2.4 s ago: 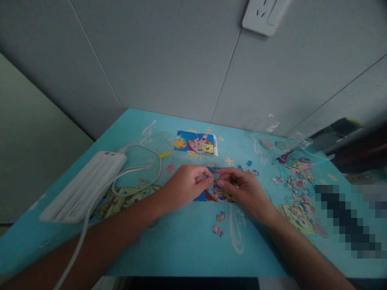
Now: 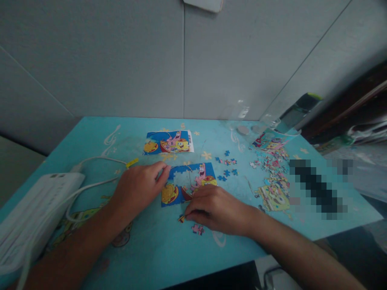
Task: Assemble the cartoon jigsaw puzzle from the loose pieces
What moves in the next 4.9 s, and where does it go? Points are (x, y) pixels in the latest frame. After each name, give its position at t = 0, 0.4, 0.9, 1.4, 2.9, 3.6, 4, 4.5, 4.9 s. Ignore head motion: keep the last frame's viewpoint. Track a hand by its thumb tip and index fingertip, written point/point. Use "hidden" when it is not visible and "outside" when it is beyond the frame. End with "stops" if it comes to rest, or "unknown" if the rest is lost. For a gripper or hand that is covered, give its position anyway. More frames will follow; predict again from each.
dark blue and yellow puzzle piece: (182, 218) (184, 217) (184, 217) (184, 217) (184, 217) (183, 222) (186, 220) (190, 217) (193, 219)
right hand: (190, 219)/(187, 221) (231, 157)/(229, 157) (235, 160)/(234, 160) (230, 168)/(226, 166) (198, 217)/(194, 217) (186, 227)/(183, 226) (191, 214)/(181, 216) (190, 217)/(186, 218) (195, 217)/(190, 219)

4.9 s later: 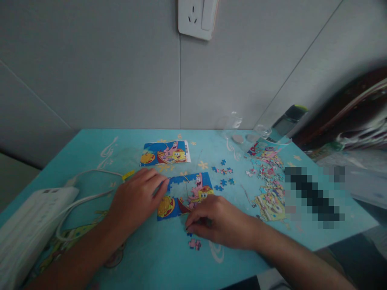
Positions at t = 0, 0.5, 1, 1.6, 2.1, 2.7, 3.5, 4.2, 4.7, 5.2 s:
blue puzzle piece: (223, 182) (223, 182) (223, 182) (219, 179) (211, 184) (203, 180) (164, 185) (163, 186) (232, 164) (230, 170)
left hand: (167, 183)/(164, 185) (164, 179)/(161, 184) (161, 178)/(159, 182) (162, 179)/(160, 184) (165, 184)/(167, 182) stops
right hand: (191, 231)/(186, 233) (227, 180)/(228, 180) (227, 184)/(225, 181) (222, 180)/(222, 181) (211, 186)/(211, 186) (207, 184)/(203, 183) (170, 192)/(164, 197) (170, 193)/(163, 195) (234, 164)/(230, 161) (233, 169)/(228, 169)

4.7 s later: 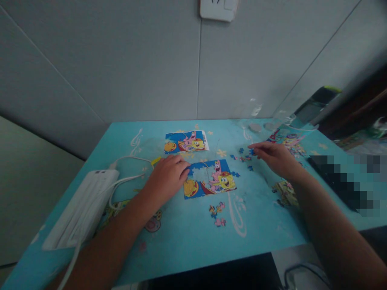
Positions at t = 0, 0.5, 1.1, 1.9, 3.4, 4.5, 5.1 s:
blue puzzle piece: (252, 151) (250, 157) (241, 160) hidden (243, 170) stops
left hand: (188, 170)/(190, 168) (188, 169)/(189, 167) (188, 169)/(190, 168) (189, 170)/(191, 169) (216, 171)/(218, 164) (213, 179)/(218, 174) (211, 176)/(218, 171)
right hand: (254, 151)/(248, 149) (253, 156)/(247, 156) (245, 165)/(242, 164) (237, 162)/(234, 161) (250, 158)/(249, 157) (245, 167)/(242, 165) (243, 172)/(237, 167)

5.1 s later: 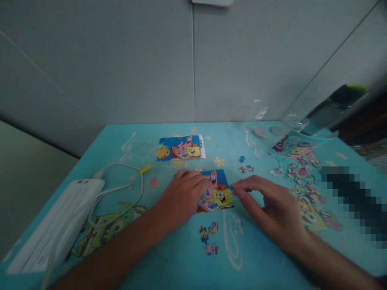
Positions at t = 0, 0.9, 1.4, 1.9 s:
left hand: (206, 190)/(213, 184) (201, 193)/(211, 189) (191, 181)/(207, 180) (189, 185)/(196, 184)

